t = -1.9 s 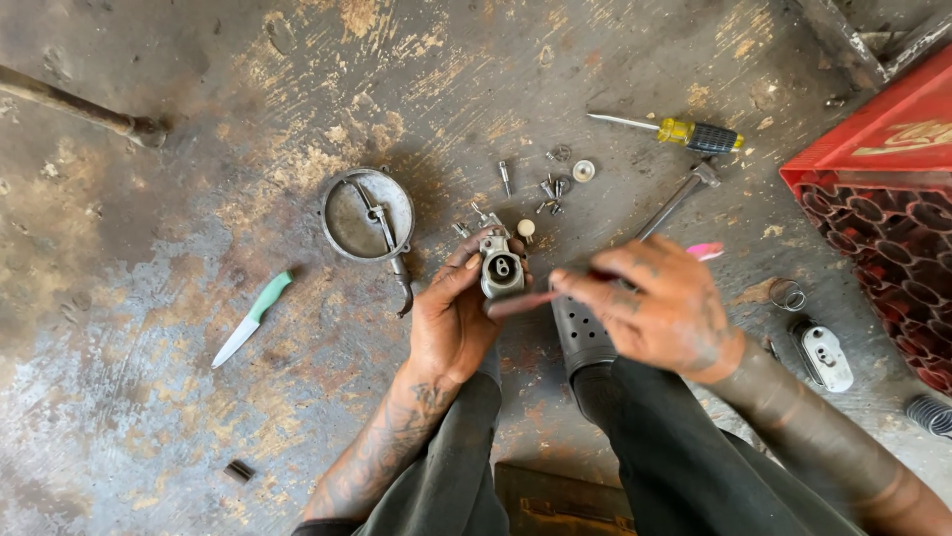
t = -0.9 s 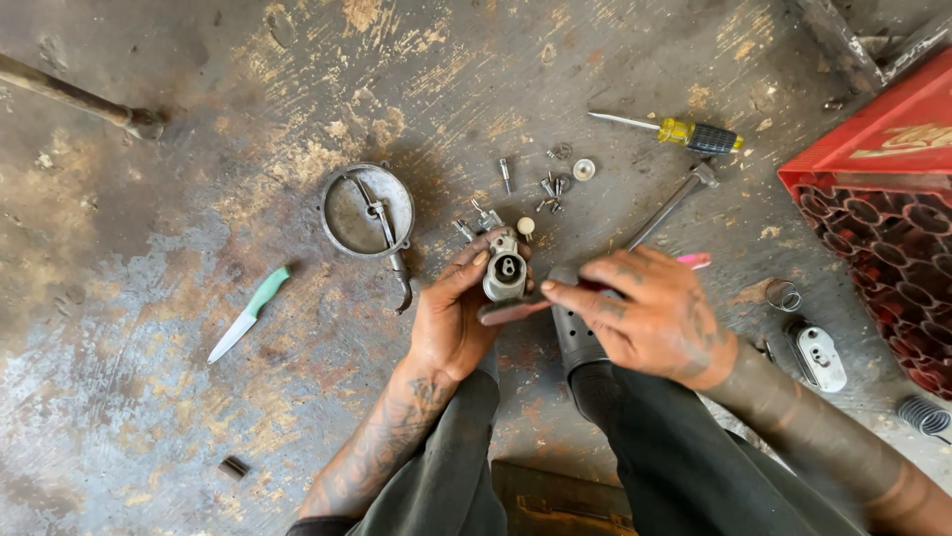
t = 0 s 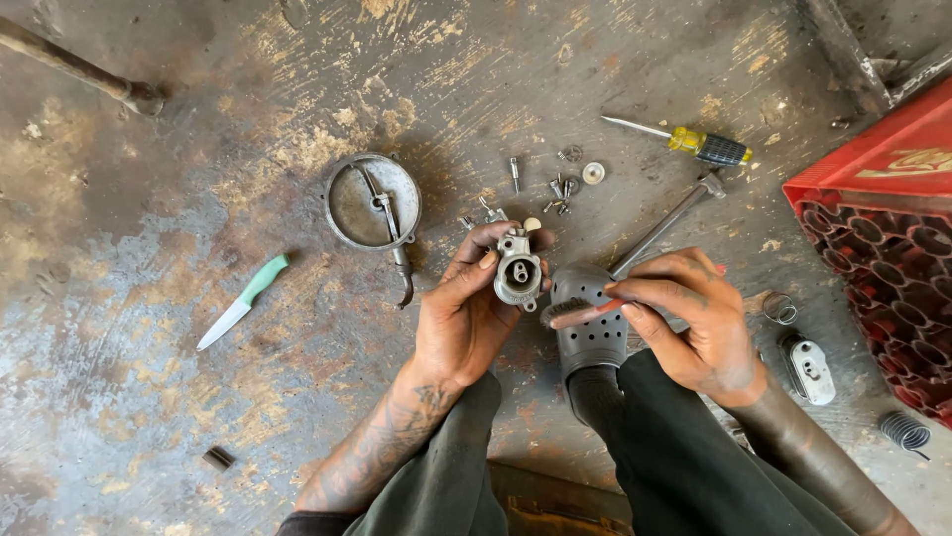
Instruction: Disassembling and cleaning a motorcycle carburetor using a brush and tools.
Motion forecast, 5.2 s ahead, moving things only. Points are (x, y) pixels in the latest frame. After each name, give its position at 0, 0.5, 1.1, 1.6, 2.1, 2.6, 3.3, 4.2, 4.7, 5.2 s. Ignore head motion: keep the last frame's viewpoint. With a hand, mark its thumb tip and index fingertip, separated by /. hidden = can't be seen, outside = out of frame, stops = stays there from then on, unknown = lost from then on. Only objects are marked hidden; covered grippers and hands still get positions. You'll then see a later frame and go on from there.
pink-handled toothbrush: (613, 305) (611, 305) (634, 248) (683, 230) (646, 228) (645, 225) (634, 236) stops
small cast metal carburetor housing: (518, 271) (520, 269) (533, 288) (506, 264) (513, 266) (494, 265) (475, 258) (488, 254) (480, 260) (475, 275)
thin perforated round gasket: (571, 153) (571, 153) (571, 153) (571, 153) (571, 153) (571, 153) (571, 153) (564, 153) (553, 164) (508, 260)
left hand: (488, 255)/(511, 226) (491, 253)/(515, 226) (512, 270)/(535, 246) (493, 246)/(514, 229) (518, 268)/(513, 237) (496, 261)/(492, 236) (459, 250)/(466, 230) (470, 250)/(484, 227) (478, 270)/(474, 230) (522, 294)/(492, 248)
right hand: (622, 305)/(612, 291) (613, 304)/(591, 295) (644, 258)/(629, 243) (669, 243)/(671, 232) (624, 240)/(628, 230) (613, 237)/(614, 222) (588, 206)/(588, 195) (574, 164)/(580, 148) (565, 178)/(573, 141) (548, 275)/(550, 261)

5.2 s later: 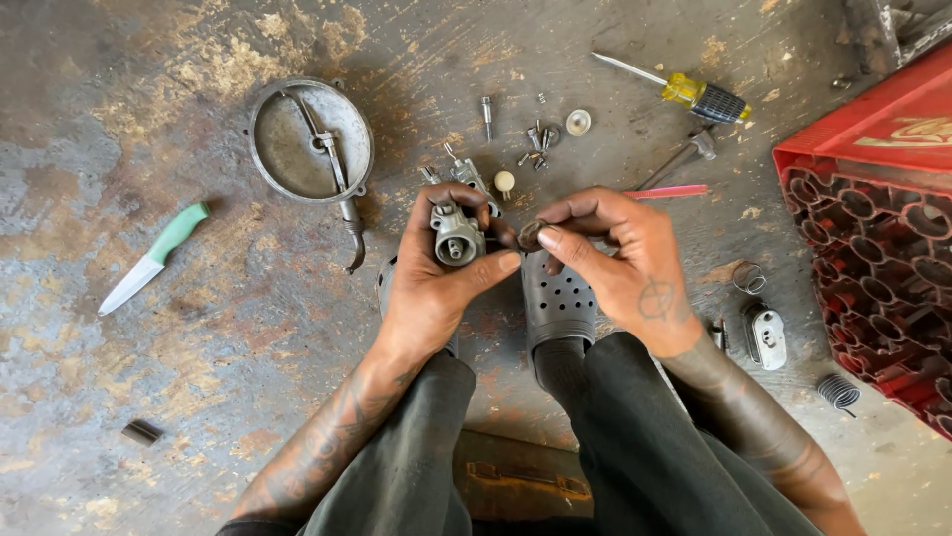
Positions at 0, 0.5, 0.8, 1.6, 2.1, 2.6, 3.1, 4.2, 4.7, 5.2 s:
small cast metal carburetor housing: (455, 237) (457, 248) (469, 254) (499, 246) (504, 246) (505, 248) (508, 251) (506, 244) (439, 201) (426, 189)
thin perforated round gasket: (533, 235) (525, 262) (538, 264) (517, 261) (518, 261) (519, 265) (521, 270) hidden (444, 196) (429, 182)
left hand: (512, 262)/(477, 204) (509, 263)/(479, 216) (524, 274)/(497, 226) (506, 306)/(511, 213) (519, 280)/(512, 218) (516, 277)/(516, 219) (512, 279)/(524, 219) (511, 262)/(524, 216) (429, 204)/(438, 172) (424, 197)/(420, 159)
right hand: (544, 240)/(545, 222) (538, 272)/(544, 269) (556, 266)/(562, 258) (541, 260)/(544, 263) (538, 273)/(542, 279) (528, 277)/(532, 282) (533, 269)/(539, 261) (523, 263)/(521, 241) (609, 140)/(615, 131) (555, 143)/(549, 130)

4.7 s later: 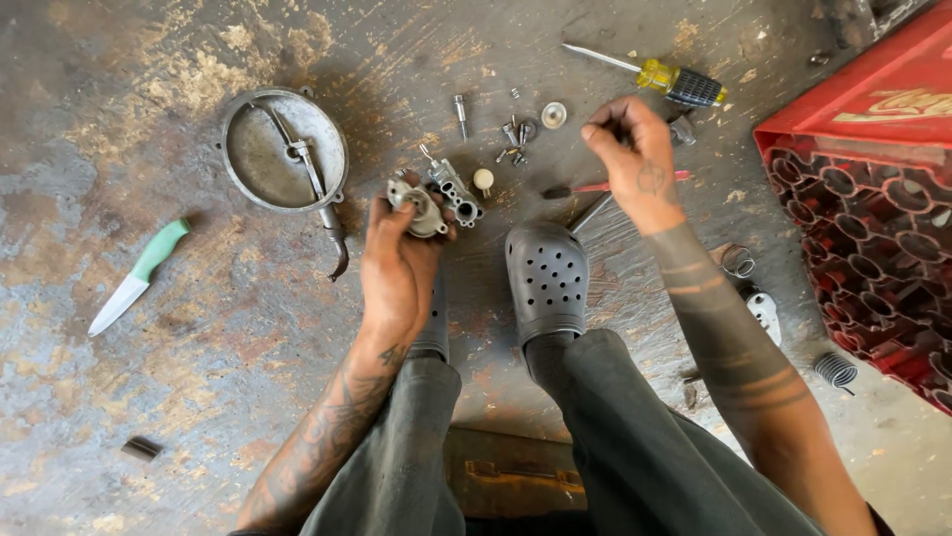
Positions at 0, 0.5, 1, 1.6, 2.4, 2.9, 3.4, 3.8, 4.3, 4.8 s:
thin perforated round gasket: (418, 204) (403, 193) (407, 189) (414, 190) (411, 188) (415, 194) (417, 195) (419, 197) (423, 200) (426, 227)
tiny metal screw: hidden hidden hidden hidden hidden hidden hidden hidden (530, 154) (506, 204)
left hand: (407, 212)/(415, 179) (400, 205)/(396, 167) (406, 203)/(402, 167) (408, 203)/(405, 167) (407, 207)/(405, 166) (412, 207)/(405, 169) (414, 210)/(407, 170) (415, 210)/(408, 172) (418, 212)/(415, 176) (464, 236)/(435, 197)
right hand: (586, 136)/(591, 127) (535, 142)/(529, 130) (518, 166)/(528, 145) (511, 158)/(523, 147) (539, 157)/(542, 146) (520, 162)/(526, 152) (531, 161)/(521, 145) (538, 157)/(531, 149) (526, 149)/(531, 143) (508, 207)/(509, 197)

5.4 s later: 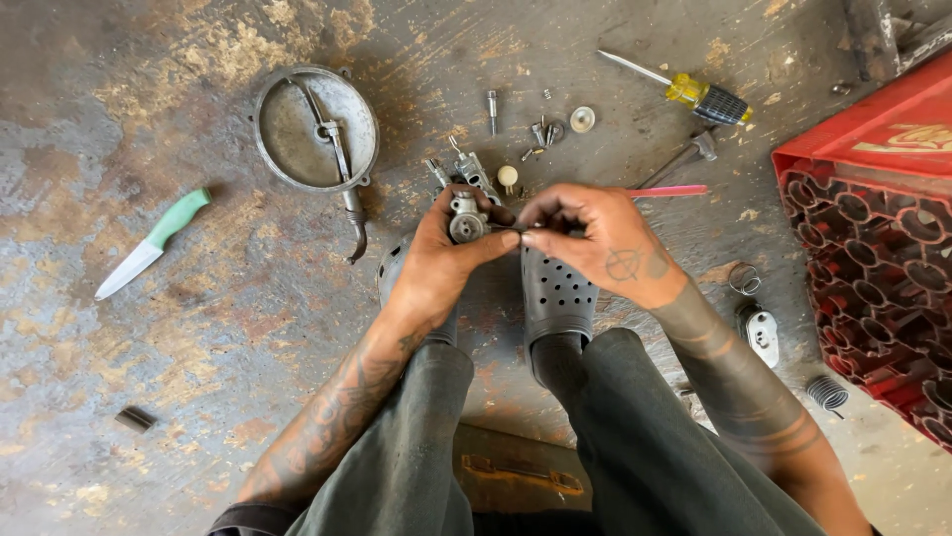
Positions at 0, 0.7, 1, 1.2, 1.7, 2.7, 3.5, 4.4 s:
small cast metal carburetor housing: (466, 220) (457, 221) (464, 226) (465, 228) (466, 229) (482, 226) (493, 215) (462, 202)
thin perforated round gasket: (467, 228) (457, 230) (464, 236) (465, 238) (466, 240) (485, 236) (499, 220) (468, 202)
tiny metal screw: (521, 232) (518, 229) (526, 232) (525, 233) (527, 238) (554, 243) (625, 180) (595, 146)
left hand: (513, 239)/(486, 207) (510, 232)/(475, 208) (515, 239)/(481, 211) (517, 240)/(483, 215) (518, 245)/(484, 218) (517, 248)/(498, 211) (475, 213)/(501, 172) (444, 195)/(462, 164)
right hand: (532, 236)/(529, 227) (530, 233)/(528, 228) (538, 232)/(539, 221) (537, 232)/(533, 229) (542, 242)/(530, 241) (555, 255)/(556, 242) (630, 183)/(632, 168) (581, 153)/(594, 145)

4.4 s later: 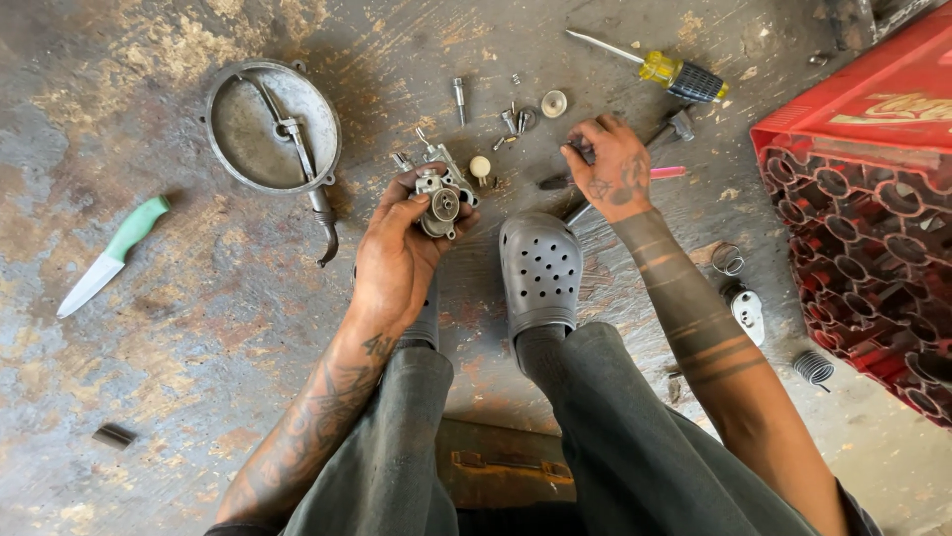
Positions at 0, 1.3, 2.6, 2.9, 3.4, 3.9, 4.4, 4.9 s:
pink-handled toothbrush: (613, 177) (613, 177) (613, 177) (614, 185) (612, 185) (594, 202) (581, 220) (608, 209)
small cast metal carburetor housing: (439, 204) (403, 68) (418, 81) stops
thin metal ring washer: (527, 118) (590, 110) (590, 181) (597, 182) (570, 170) (527, 169) (515, 184) (510, 191)
left hand: (419, 198)/(437, 166) (412, 63)/(396, 40) (550, 202)/(544, 144) (532, 204)/(526, 141) (499, 172)/(510, 151) (489, 169)/(496, 157) (493, 182)/(497, 170) (497, 199)/(499, 175)
right hand: (561, 149)/(572, 141) (591, 114)/(599, 109) (549, 167)/(542, 163) (593, 184)/(604, 159) (604, 193)/(614, 183) (592, 217)/(587, 193) (582, 230)/(571, 208) (601, 219)/(594, 190)

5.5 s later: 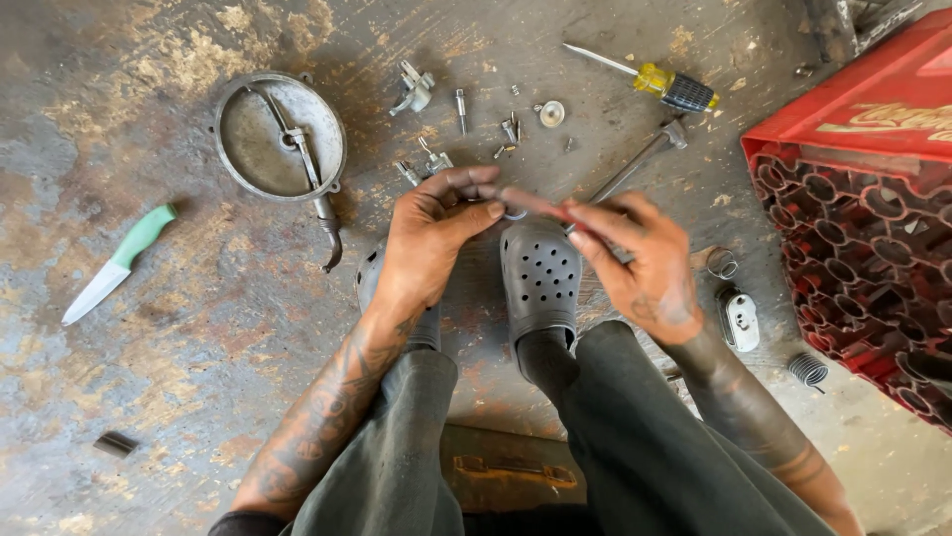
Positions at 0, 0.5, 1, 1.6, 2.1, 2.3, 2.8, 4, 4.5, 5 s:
pink-handled toothbrush: (580, 222) (583, 220) (593, 219) (592, 240) (640, 178) (596, 203) (601, 121) (648, 174) (719, 135) (724, 139)
thin metal ring washer: (513, 205) (510, 207) (510, 204) (517, 201) (526, 211) (545, 219) (560, 137) (621, 192) (679, 143) (680, 143)
left hand: (501, 207)/(493, 172) (507, 214)/(489, 171) (503, 213)/(477, 157) (495, 209)/(475, 158) (512, 220)/(493, 175) (531, 224)/(520, 188) (504, 207)/(498, 185) (500, 209)/(498, 192) stops
right hand: (579, 229)/(567, 203) (583, 232)/(573, 204) (591, 229)/(584, 204) (584, 245)/(572, 229) (628, 206)/(626, 185) (561, 224)/(561, 212) (561, 138)/(568, 137) (629, 187)/(636, 189) (694, 147)/(694, 144) (695, 147)/(697, 144)

